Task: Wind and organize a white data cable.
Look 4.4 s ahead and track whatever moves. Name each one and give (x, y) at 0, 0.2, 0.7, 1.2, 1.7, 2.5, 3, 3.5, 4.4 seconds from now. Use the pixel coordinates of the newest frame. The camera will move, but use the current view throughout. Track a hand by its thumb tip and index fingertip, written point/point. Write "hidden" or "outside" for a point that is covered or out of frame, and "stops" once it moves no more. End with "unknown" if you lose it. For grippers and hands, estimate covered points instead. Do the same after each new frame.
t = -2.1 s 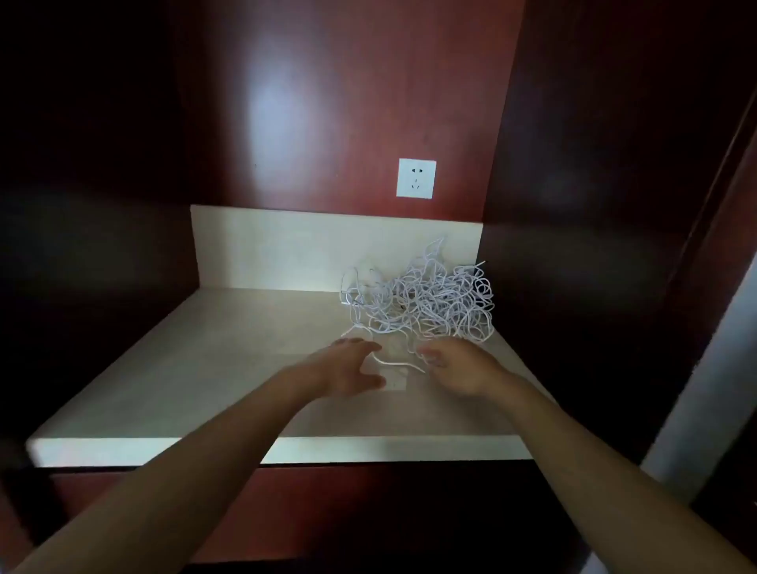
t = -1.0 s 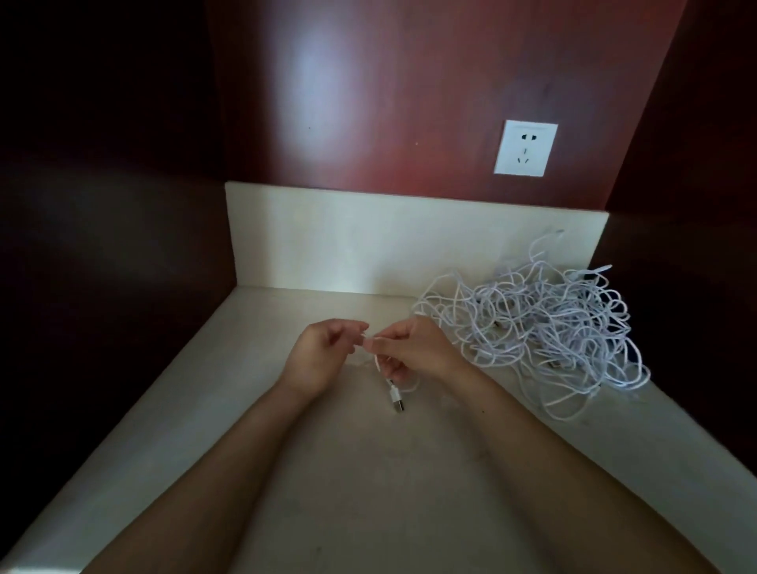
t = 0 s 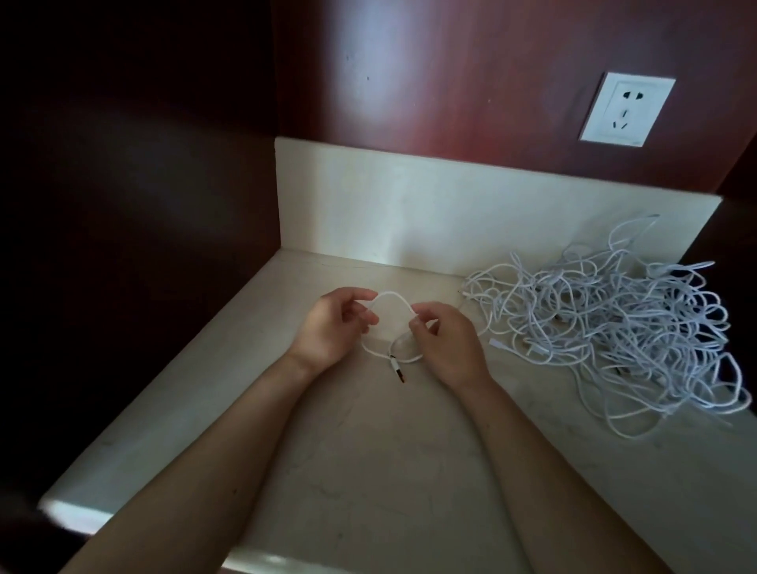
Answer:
white USB data cable: (394, 336) (393, 337) (400, 323) (373, 356) (393, 280) (375, 297) (358, 303) (342, 322) (350, 331)
left hand: (356, 317)/(370, 299) (361, 312)/(361, 302) (370, 315)/(376, 311) (382, 308)/(384, 324) (329, 268)/(338, 282) (334, 272)/(353, 284) (326, 271)/(351, 271) (313, 266)/(339, 271) (322, 272)/(343, 285)
right hand: (414, 322)/(406, 309) (417, 318)/(404, 313) (423, 304)/(415, 295) (405, 310)/(387, 301) (435, 297)/(420, 294) (393, 309)/(387, 314) (379, 317)/(367, 314) (372, 339)/(350, 330) (395, 331)/(396, 332)

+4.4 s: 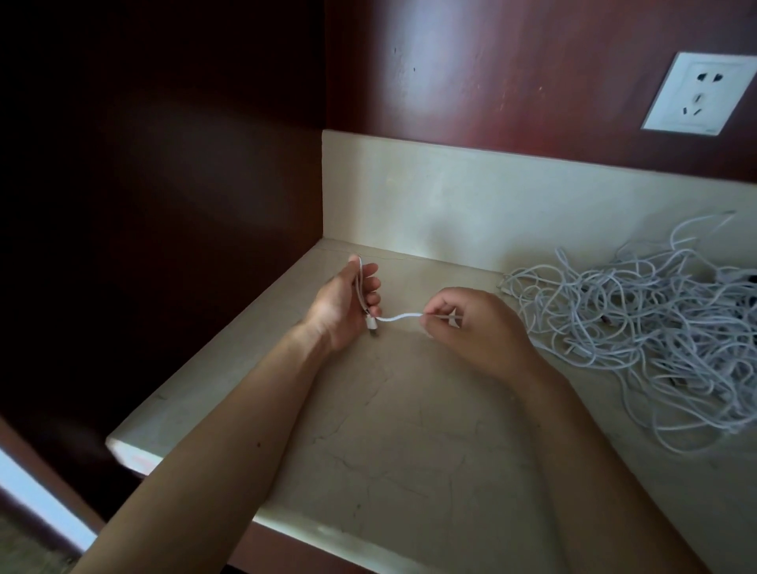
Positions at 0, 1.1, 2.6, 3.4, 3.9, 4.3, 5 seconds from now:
white USB data cable: (381, 317) (418, 311) (370, 325) (411, 314) (382, 286) (349, 300) (383, 319)
left hand: (358, 259)/(377, 273) (431, 294)/(412, 325) (352, 254)/(363, 282) (425, 291)/(414, 324) (371, 250)/(406, 257) (335, 250)/(345, 258) (391, 256)/(407, 307)
right hand: (425, 320)/(426, 321) (444, 286)/(446, 285) (388, 324)/(383, 325) (433, 294)/(427, 292) (418, 306)/(417, 307) (399, 331)/(389, 326) (400, 303)/(391, 303)

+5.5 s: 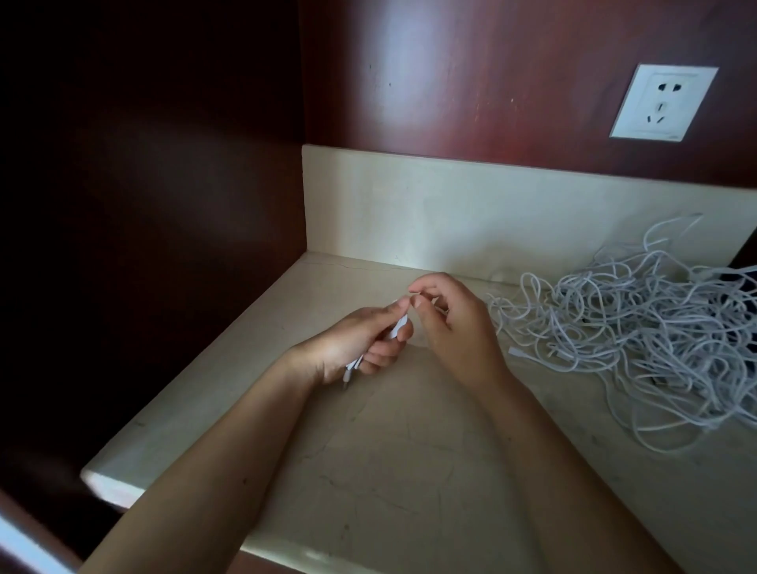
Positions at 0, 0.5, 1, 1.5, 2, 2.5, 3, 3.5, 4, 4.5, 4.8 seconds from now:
white USB data cable: (395, 327) (364, 305) (336, 316) (332, 317) (376, 334) (362, 328) (377, 322) (373, 324) (374, 323) (400, 316) (401, 327)
left hand: (411, 295)/(400, 334) (357, 263)/(393, 279) (320, 253)/(341, 276) (316, 248)/(334, 277) (398, 280)/(404, 336) (380, 281)/(390, 302) (396, 291)/(412, 313) (390, 287)/(410, 304) (396, 295)/(390, 329) (418, 327)/(421, 331) (405, 349)/(425, 334)
right hand: (417, 300)/(410, 293) (400, 318)/(406, 320) (376, 349)/(374, 351) (370, 348)/(375, 354) (386, 308)/(397, 315) (415, 292)/(420, 304) (404, 323)/(403, 327) (416, 324)/(418, 331) (380, 332)/(397, 333) (423, 313)/(419, 299) (403, 321)/(399, 309)

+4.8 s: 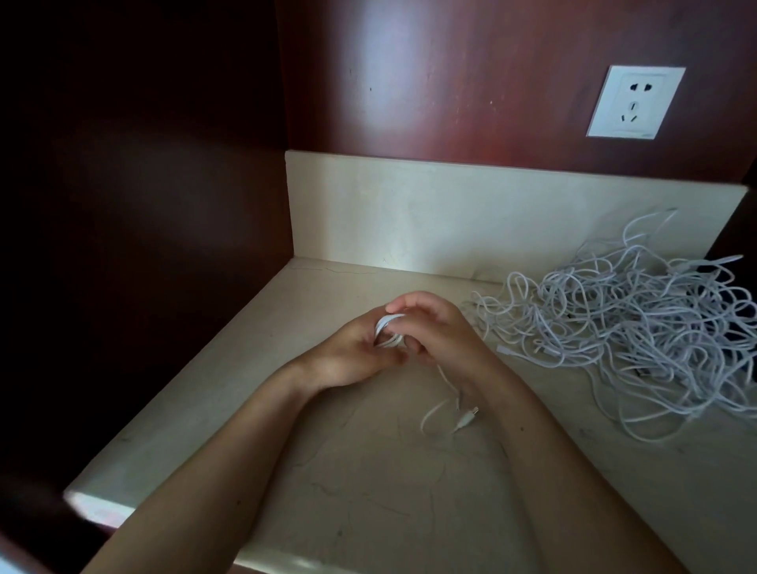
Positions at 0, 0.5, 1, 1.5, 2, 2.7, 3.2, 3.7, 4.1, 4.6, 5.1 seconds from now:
white USB data cable: (389, 329) (389, 320) (390, 312) (390, 330) (383, 324) (366, 320) (394, 320) (407, 314) (398, 308) (375, 285) (400, 316)
left hand: (394, 351)/(414, 335) (396, 329)/(397, 337) (375, 277)/(365, 307) (387, 293)/(364, 324) (378, 278)/(371, 323) (359, 275)/(343, 305) (388, 291)/(373, 317) (391, 316)/(402, 308) (384, 305)/(396, 302) (358, 281)/(367, 279) (386, 310)/(398, 308)
right hand: (391, 323)/(387, 311) (392, 305)/(393, 306) (399, 296)/(397, 298) (397, 306)/(392, 306) (388, 304)/(384, 312) (353, 351)/(370, 375) (396, 301)/(402, 306) (415, 294)/(416, 295) (411, 295)/(410, 297) (372, 317)/(371, 335) (417, 292)/(405, 304)

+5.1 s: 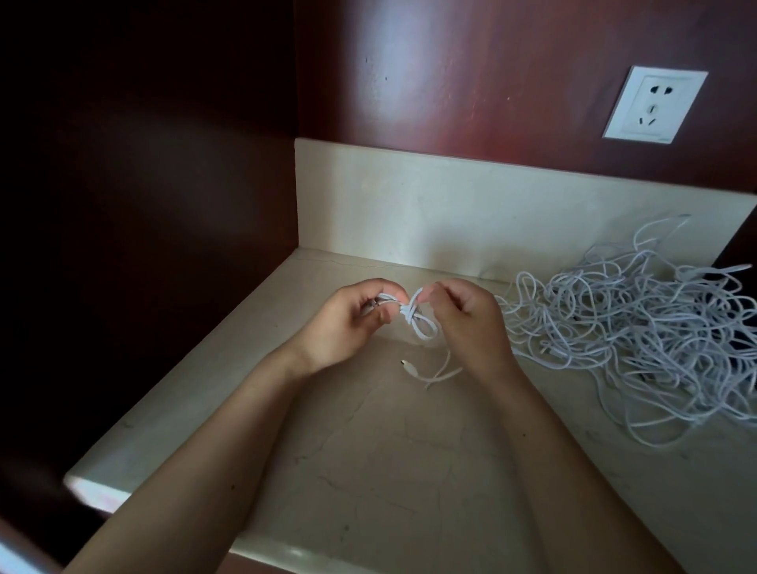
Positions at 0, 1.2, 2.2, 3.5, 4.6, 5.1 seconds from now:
white USB data cable: (409, 311) (422, 321) (419, 318) (398, 288) (420, 304) (416, 313)
left hand: (395, 304)/(408, 303) (406, 314)/(420, 312) (406, 315)/(418, 310) (380, 280)/(383, 280) (404, 287)/(412, 280) (401, 295)/(406, 277)
right hand: (428, 288)/(414, 300) (451, 283)/(435, 299) (434, 283)/(426, 294) (381, 320)/(395, 349) (437, 273)/(436, 286) (424, 284)/(425, 293)

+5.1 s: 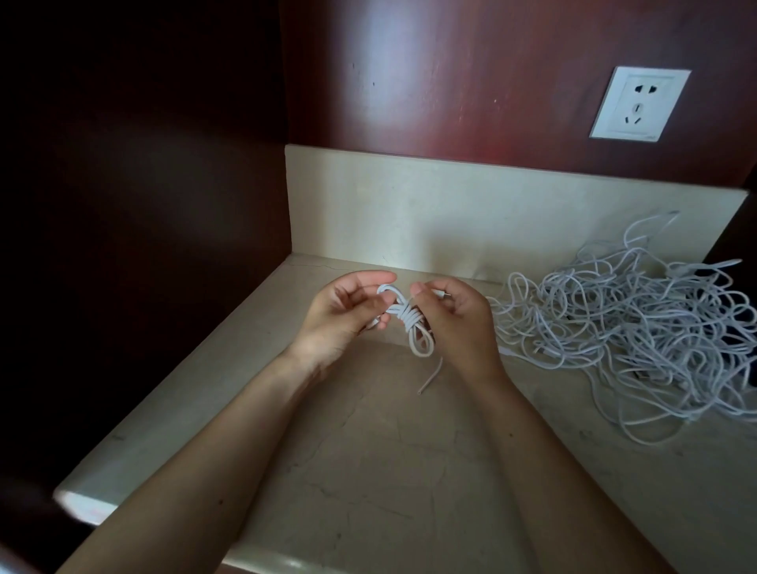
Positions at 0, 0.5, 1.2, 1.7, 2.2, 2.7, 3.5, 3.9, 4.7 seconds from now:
white USB data cable: (408, 316) (407, 321) (394, 322) (392, 319) (378, 312) (382, 313) (401, 320) (392, 323) (386, 330)
left hand: (392, 299)/(397, 280) (388, 310)/(398, 280) (387, 302)/(395, 285) (385, 301)/(388, 282) (369, 290)/(371, 282) (376, 298)/(375, 291) (395, 303)/(396, 294) (390, 296)/(396, 280) (390, 302)/(401, 293)
right hand: (415, 286)/(416, 296) (408, 294)/(424, 292) (414, 310)/(420, 294) (410, 308)/(398, 301) (400, 317)/(389, 311) (375, 324)/(377, 316) (418, 301)/(424, 288) (401, 303)/(403, 299) (404, 319)/(391, 309)

